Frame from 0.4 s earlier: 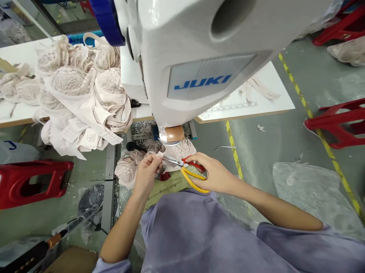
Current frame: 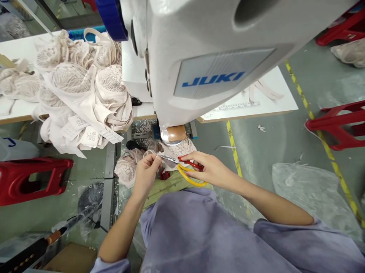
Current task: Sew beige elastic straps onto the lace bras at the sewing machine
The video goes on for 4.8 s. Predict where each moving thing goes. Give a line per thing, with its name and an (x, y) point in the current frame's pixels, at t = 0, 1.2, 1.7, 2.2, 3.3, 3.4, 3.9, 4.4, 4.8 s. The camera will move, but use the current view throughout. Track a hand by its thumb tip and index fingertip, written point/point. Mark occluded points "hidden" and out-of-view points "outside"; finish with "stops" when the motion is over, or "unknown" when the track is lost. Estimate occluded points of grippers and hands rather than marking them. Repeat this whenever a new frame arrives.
red and yellow scissors: (188, 169) hidden (228, 84) stops
beige lace bra: (177, 152) (181, 156) (196, 159) (169, 146) (182, 146) (185, 144) stops
left hand: (161, 156)/(160, 165) (179, 168)/(173, 157) unknown
right hand: (187, 172)/(180, 160) (194, 137)/(194, 144) (218, 149)/(208, 156) (186, 128)/(187, 132) unknown

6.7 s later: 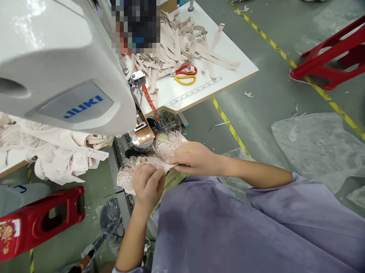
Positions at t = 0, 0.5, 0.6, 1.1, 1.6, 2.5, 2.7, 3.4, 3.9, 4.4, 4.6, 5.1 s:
beige lace bra: (163, 154) (185, 152) (181, 144) (168, 151) (175, 141) stops
beige lace bra: (126, 176) (126, 176) (126, 176) (128, 181) (143, 195) (170, 171) (167, 167) (176, 158) (187, 158) (185, 160) (177, 161) (162, 163)
beige elastic strap: hidden hidden hidden hidden hidden hidden hidden hidden (214, 49) (210, 36) (209, 88) (166, 129)
left hand: (165, 175)/(165, 172) (148, 167)/(148, 160) (157, 167)/(156, 160) (126, 183)/(123, 185) (139, 184)/(140, 182) (155, 157)/(158, 164) (155, 157)/(157, 164) (165, 160)/(163, 170) (172, 150)/(167, 162) (169, 148)/(170, 154) (164, 150)/(164, 143) (172, 150)/(178, 154)
right hand: (172, 167)/(174, 168) (221, 127)/(210, 127) (221, 118)/(222, 117) (168, 165)/(159, 152) (146, 184)/(148, 183) (162, 158)/(161, 157) (162, 157)/(162, 156) (164, 152)/(165, 156) (213, 49)/(211, 47) (213, 23)/(207, 41) (198, 50)/(195, 77) (164, 131)/(160, 134)

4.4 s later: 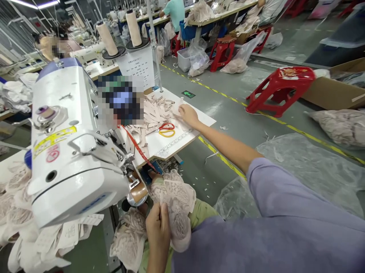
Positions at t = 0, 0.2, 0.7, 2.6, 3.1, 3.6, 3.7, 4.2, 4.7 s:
beige lace bra: (177, 220) (169, 224) (157, 230) (136, 226) (138, 215) (142, 207) (144, 206) (149, 202) (150, 199)
beige elastic strap: (178, 113) (184, 150) (158, 186) hidden hidden hidden (139, 188) (134, 192) (135, 191)
left hand: (164, 203)/(166, 208) (159, 207)/(159, 198) (166, 208)/(172, 210) (137, 200)/(140, 193) (137, 199)/(140, 192) (137, 200)/(141, 193) (137, 202)/(140, 194) (137, 205)/(139, 198) (139, 204)/(141, 196)
right hand: (178, 108)/(177, 115) (170, 130)/(173, 142) (156, 190)/(154, 191) unknown

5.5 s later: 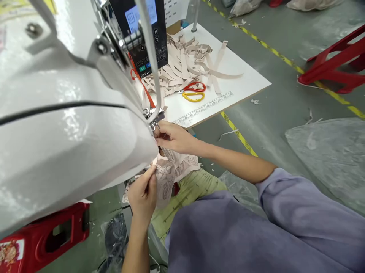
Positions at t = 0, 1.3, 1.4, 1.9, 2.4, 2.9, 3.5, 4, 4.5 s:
beige lace bra: (164, 178) (168, 167) (168, 167) (172, 165) (165, 170) (162, 173) (163, 175) (179, 212) (181, 226)
beige elastic strap: (156, 160) hidden hidden hidden hidden hidden (149, 160) (174, 167) hidden
left hand: (152, 176)/(154, 167) (171, 176)/(166, 160) (171, 175)/(166, 160) (171, 174)/(167, 159) (154, 178)/(143, 166) (144, 169)/(146, 177) (147, 168)/(144, 171) (172, 203)/(168, 218) (150, 217)/(147, 209)
right hand: (155, 142)/(159, 141) (152, 137)/(152, 135) (153, 137)/(152, 135) (150, 136)/(149, 135) (150, 136)/(150, 136) (150, 138)/(150, 136) (153, 137)/(152, 135) (174, 158)/(187, 160) unknown

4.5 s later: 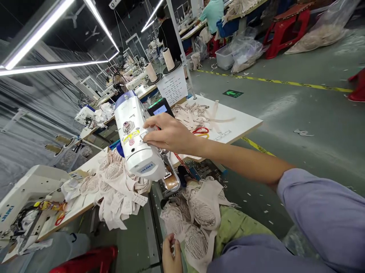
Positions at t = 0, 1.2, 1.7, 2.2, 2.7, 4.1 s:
left hand: (175, 237)/(173, 235) (166, 226)/(167, 221) (134, 135)/(138, 131) (156, 138)/(150, 142) (149, 145)/(150, 147) (188, 213)/(191, 228)
right hand: (147, 139)/(145, 140) (169, 152)/(167, 157) (155, 144)/(152, 138) (152, 143)/(155, 145) (154, 145)/(154, 146) (177, 166)/(164, 159)

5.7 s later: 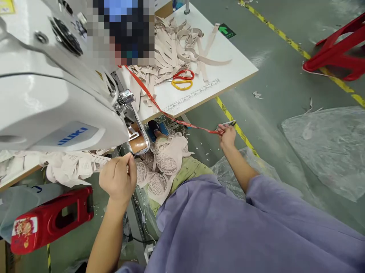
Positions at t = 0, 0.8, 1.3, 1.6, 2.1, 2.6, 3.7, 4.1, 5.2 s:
thread snips on red ribbon: (229, 124) (147, 160) (147, 157) (163, 147) (163, 140) (138, 134) (152, 154) (158, 146) hidden
left hand: (131, 160)/(131, 156) (140, 163)/(141, 161) (137, 159)/(138, 160) (123, 143)/(124, 151) (127, 139)/(126, 154) (127, 141)/(127, 153) (142, 149)/(144, 153) (141, 147)/(144, 153) (132, 139)/(137, 153)
right hand: (224, 119)/(221, 118) (149, 154)/(151, 168) (150, 149)/(151, 162) (162, 141)/(157, 153) (157, 142)/(161, 150) (135, 137)/(131, 134) (152, 148)/(155, 163) (159, 138)/(159, 148) (184, 140)/(184, 133)

